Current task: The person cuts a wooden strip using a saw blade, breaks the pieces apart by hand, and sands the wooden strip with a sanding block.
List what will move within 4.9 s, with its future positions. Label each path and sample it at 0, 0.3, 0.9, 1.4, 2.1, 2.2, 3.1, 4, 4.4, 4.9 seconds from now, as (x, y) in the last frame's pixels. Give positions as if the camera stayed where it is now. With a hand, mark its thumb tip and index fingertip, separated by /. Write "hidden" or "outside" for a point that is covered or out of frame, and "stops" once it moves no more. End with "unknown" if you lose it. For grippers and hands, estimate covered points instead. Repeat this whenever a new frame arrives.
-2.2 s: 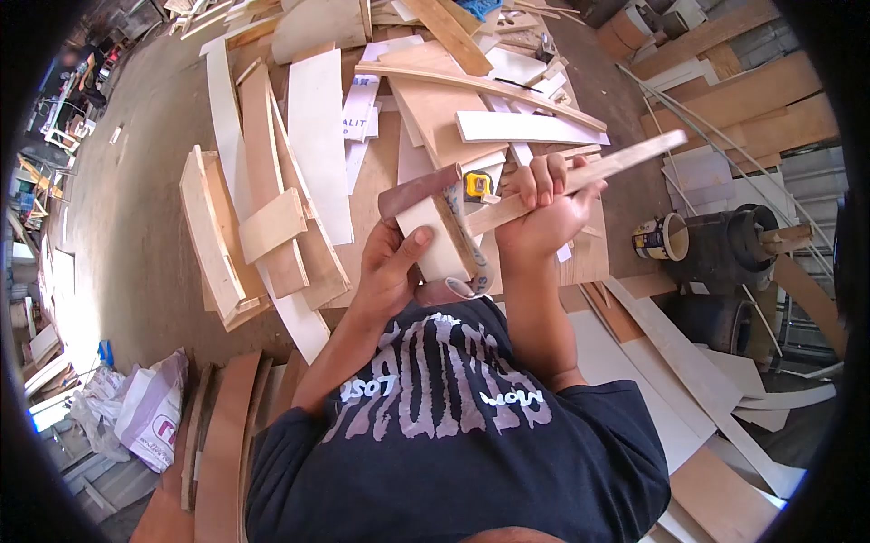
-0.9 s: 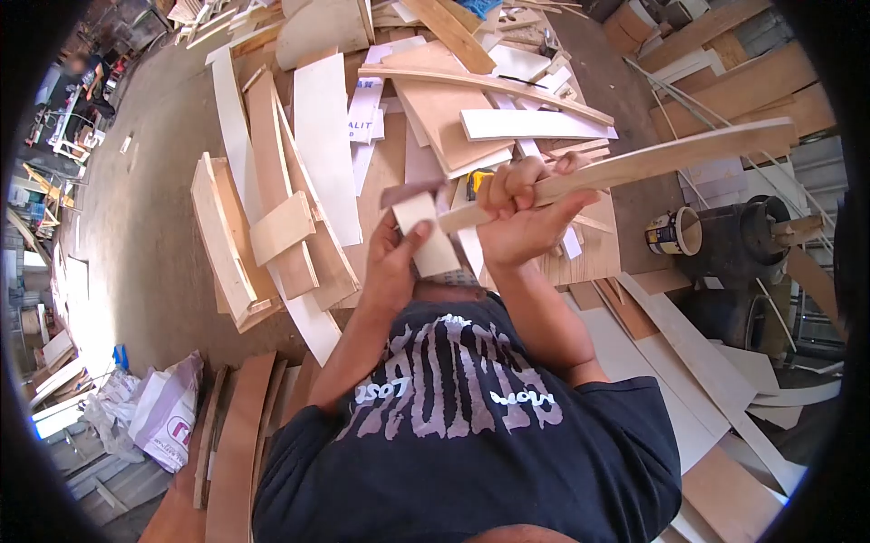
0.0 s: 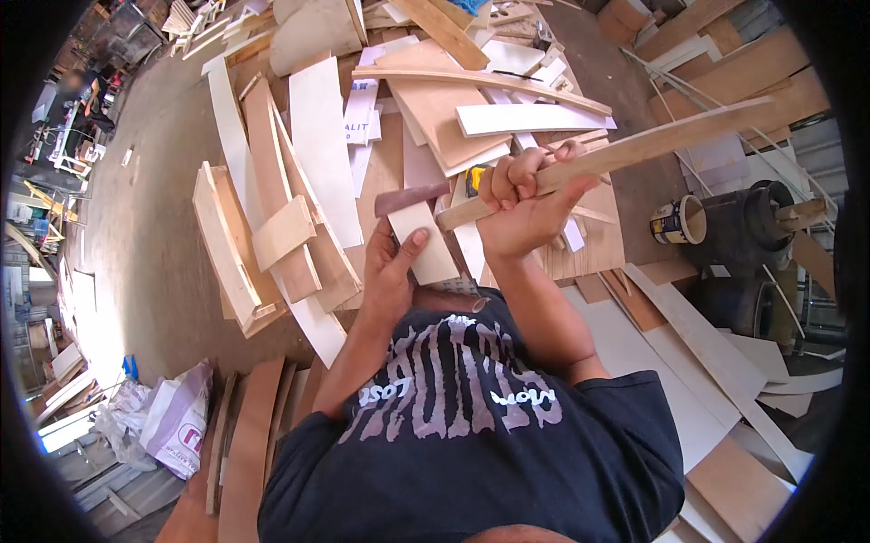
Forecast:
sanding block with reddish sandpaper: (423, 242) (415, 234) (423, 240) (488, 231) (525, 217) (525, 212) (518, 214) (503, 219) (479, 223) (467, 239)
long thin wooden strip: (605, 159) (599, 180) (598, 179) (608, 132) (604, 113) (616, 126) (591, 107) (633, 127) (643, 144) (591, 147)
left hand: (423, 228)/(417, 200) (411, 225)/(406, 202) (412, 235)/(405, 210) (481, 221)/(469, 200) (519, 191)/(497, 171) (518, 186)/(501, 168) (507, 188)/(502, 176) (498, 197)/(491, 195) (459, 195)/(479, 196) (442, 217)/(462, 210)
right hand: (603, 186)/(556, 160) (609, 197)/(569, 173) (605, 192)/(578, 163) (610, 166)/(573, 138) (587, 180)/(551, 165) (587, 187)/(555, 170) (575, 180)/(543, 165) (610, 168)/(586, 146) (642, 158)/(624, 134) (599, 157)/(580, 139)

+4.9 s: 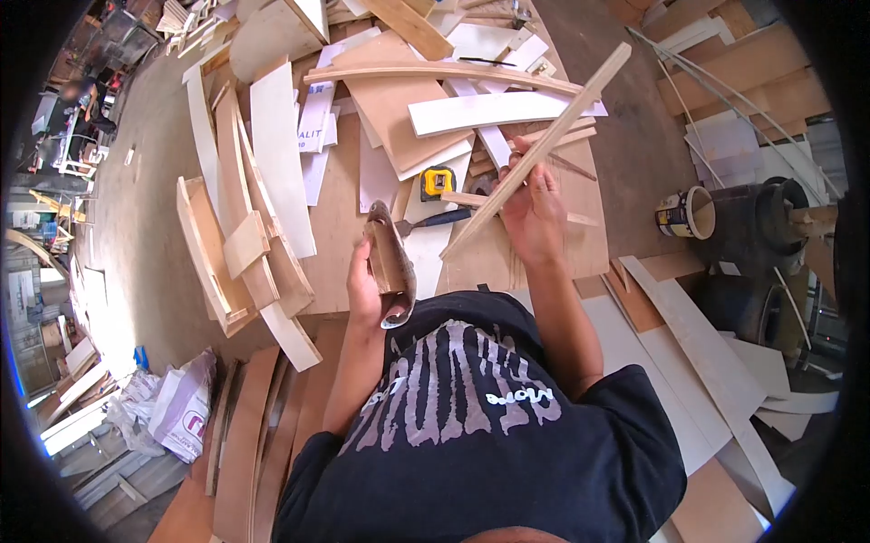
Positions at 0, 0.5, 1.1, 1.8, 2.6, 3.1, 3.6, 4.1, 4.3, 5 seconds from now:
sanding block with reddish sandpaper: (390, 262) (360, 260) (342, 275) (393, 261) (418, 249) (405, 244) (413, 229) (416, 219) (399, 214) (336, 254)
long thin wooden strip: (540, 151) (524, 137) (440, 149) (424, 205) (433, 225) stops
long thin wooden strip: (487, 202) (487, 202) (487, 202) (487, 202) (487, 202) (487, 202) (532, 186) (556, 148) (521, 169) (341, 286)
left hand: (362, 241)/(386, 230) (333, 237)/(363, 223) (313, 248)/(343, 230) (355, 250)/(365, 228) (408, 224)/(387, 203) (398, 211)/(414, 200) (405, 202)/(418, 197) (393, 199)/(414, 178) (374, 195)/(403, 169) (353, 238)/(354, 224)
right hand: (542, 166)/(520, 142) (502, 180)/(480, 151) (441, 228)/(442, 208) (448, 216)/(445, 210) (433, 240)/(421, 220) (415, 233)/(412, 212) (505, 210)/(508, 191) (519, 188)/(513, 166) (507, 200)/(497, 171) (452, 230)/(442, 200)

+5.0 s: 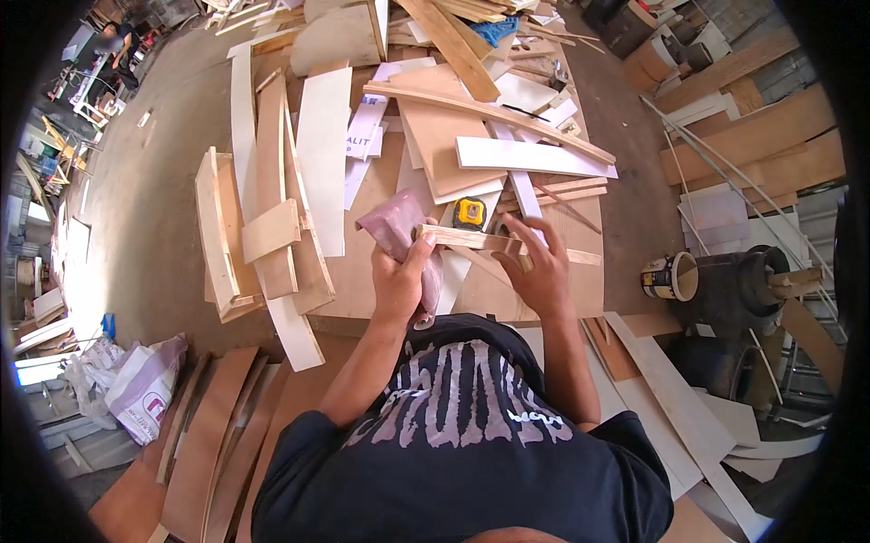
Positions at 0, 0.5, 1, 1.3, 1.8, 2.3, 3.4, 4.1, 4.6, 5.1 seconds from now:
sanding block with reddish sandpaper: (408, 247) (450, 252) (489, 248) (498, 241) (503, 253) (509, 252) (500, 257) (488, 256) (478, 260) (435, 266)
long thin wooden strip: (508, 246) (572, 228) (633, 231) (639, 232) (642, 229) (674, 272) (668, 267) (659, 273) (653, 241) (618, 277)
left hand: (430, 235)/(429, 224) (465, 241)/(468, 233) (458, 220)/(495, 221) (471, 213)/(501, 213) (488, 233)/(511, 236) (503, 225)/(497, 212) (493, 220)/(493, 214) (474, 214)/(483, 220) (465, 220)/(475, 225) (417, 230)/(429, 231)
right hand: (509, 246)/(511, 218) (594, 207)/(576, 214) (599, 211)/(579, 234) (599, 211)/(577, 236) (605, 206)/(582, 229) (622, 242)/(589, 259) (569, 247)/(548, 259) (551, 249)/(536, 261) (539, 217)/(525, 233) (487, 251)/(476, 266)

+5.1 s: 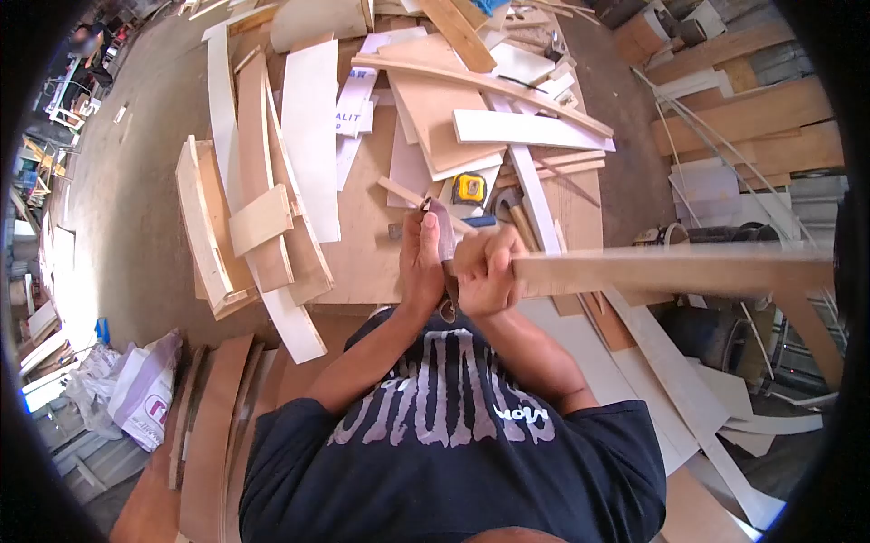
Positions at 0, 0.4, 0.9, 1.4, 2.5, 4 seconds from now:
sanding block with reddish sandpaper: (444, 254) (432, 255) (419, 224) (406, 212) (420, 218) (405, 240)
long thin wooden strip: (639, 270) (629, 248) (618, 187) (593, 189) (604, 146) (614, 210)
left hand: (425, 217)/(436, 215) (419, 222)/(429, 215) (397, 186)/(415, 181) (385, 175)/(396, 173) (397, 179)/(413, 179) (377, 207)/(399, 209)
right hand: (510, 245)/(494, 258) (486, 242)/(471, 253) (482, 181)/(460, 199) (466, 186)/(450, 204) (476, 155)/(460, 177) (467, 226)/(458, 242)

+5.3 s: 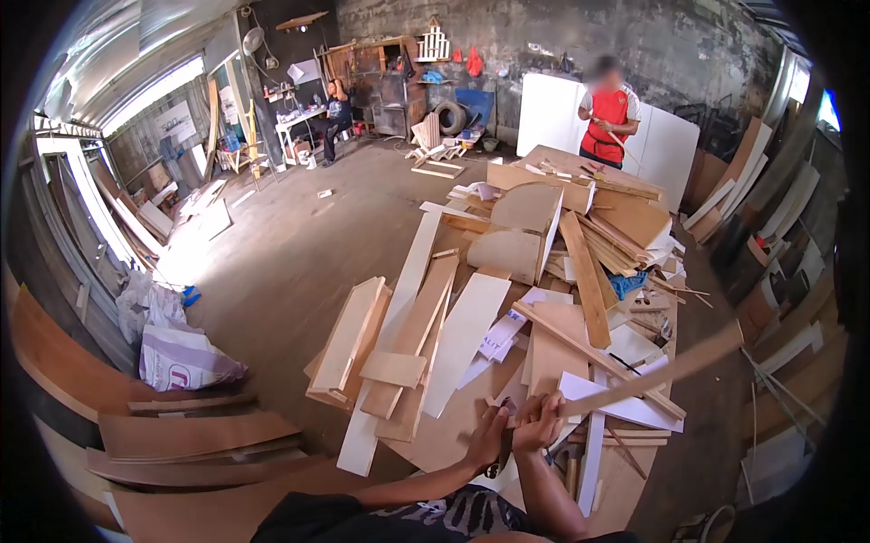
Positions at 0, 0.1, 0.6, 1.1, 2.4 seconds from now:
sanding block with reddish sandpaper: (504, 434) (497, 430) (491, 435) (487, 423) (489, 425)
long thin wooden strip: (633, 384) (627, 410) (619, 412) (616, 423) (610, 481)
left hand: (500, 410)/(506, 414) (494, 406)/(500, 409) (493, 410)/(496, 418) (486, 395)/(495, 399) (493, 392)/(504, 394)
right hand: (558, 398)/(545, 409) (544, 412)/(532, 422) (540, 413)/(527, 423) (535, 410)/(522, 423) (535, 430)/(521, 434)

